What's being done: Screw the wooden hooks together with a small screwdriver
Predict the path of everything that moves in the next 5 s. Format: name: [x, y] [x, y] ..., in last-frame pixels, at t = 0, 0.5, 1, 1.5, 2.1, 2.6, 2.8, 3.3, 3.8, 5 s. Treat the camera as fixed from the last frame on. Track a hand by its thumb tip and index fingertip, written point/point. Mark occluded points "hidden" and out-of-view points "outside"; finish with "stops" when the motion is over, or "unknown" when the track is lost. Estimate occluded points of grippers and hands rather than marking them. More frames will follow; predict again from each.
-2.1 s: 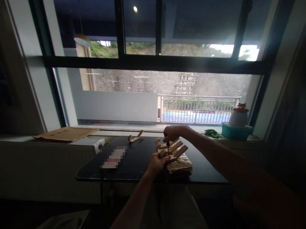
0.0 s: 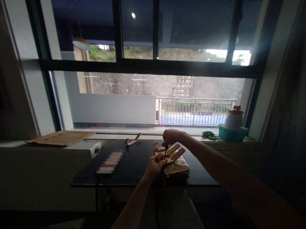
right hand: [163, 146]/[166, 144] [158, 146]/[160, 143] [162, 153]/[164, 149] [166, 153]/[167, 147] [157, 147]/[158, 144] [159, 146]/[160, 143] [161, 148]/[162, 146] [167, 145]/[169, 143] [161, 149]/[163, 146] [164, 147]/[165, 144]

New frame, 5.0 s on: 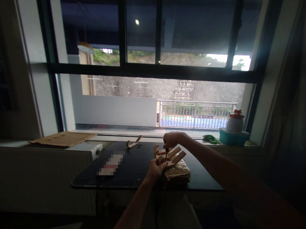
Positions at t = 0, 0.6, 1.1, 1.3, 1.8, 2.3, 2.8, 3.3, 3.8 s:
right hand: [165, 150]/[166, 147] [164, 149]/[164, 146] [163, 146]/[164, 143] [162, 148]/[163, 145] [163, 146]/[164, 144] [162, 147]/[163, 144] [162, 147]/[164, 145] [163, 147]/[165, 145] [157, 148]/[159, 145]

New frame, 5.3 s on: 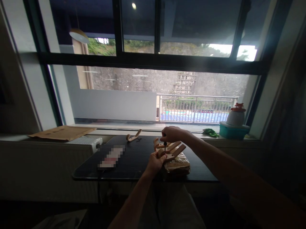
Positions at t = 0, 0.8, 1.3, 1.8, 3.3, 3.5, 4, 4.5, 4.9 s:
small black screwdriver: [165, 144] [164, 144] [163, 145] [163, 144] [171, 142] [168, 142] [166, 144] stops
right hand: [161, 141]/[165, 140] [160, 141]/[163, 140] [160, 142]/[161, 141] [159, 142]/[159, 140] [167, 134]/[168, 136] [165, 132]/[166, 135] [162, 135]/[164, 137] stops

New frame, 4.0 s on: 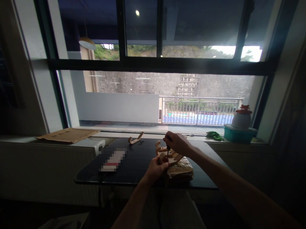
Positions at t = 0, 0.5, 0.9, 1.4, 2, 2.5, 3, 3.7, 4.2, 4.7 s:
right hand: [165, 139]/[166, 140] [164, 139]/[166, 140] [164, 140]/[166, 141] [166, 142]/[170, 142] [168, 144]/[169, 143] [166, 143]/[169, 143] [165, 144]/[168, 142] [167, 145]/[170, 145] [165, 143]/[171, 145] [167, 147]/[169, 145]

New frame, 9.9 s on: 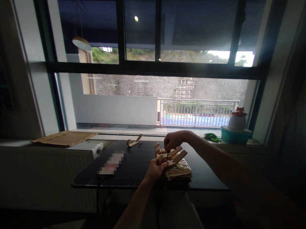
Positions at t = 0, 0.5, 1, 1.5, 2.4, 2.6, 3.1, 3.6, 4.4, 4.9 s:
right hand: [166, 151]/[166, 150] [164, 148]/[170, 148] [166, 149]/[168, 147] [168, 148]/[167, 148] [165, 146]/[166, 146] [165, 145]/[166, 145] [166, 144]/[166, 145] [165, 145]/[166, 145] [164, 146]/[165, 147] [164, 146]/[166, 143]

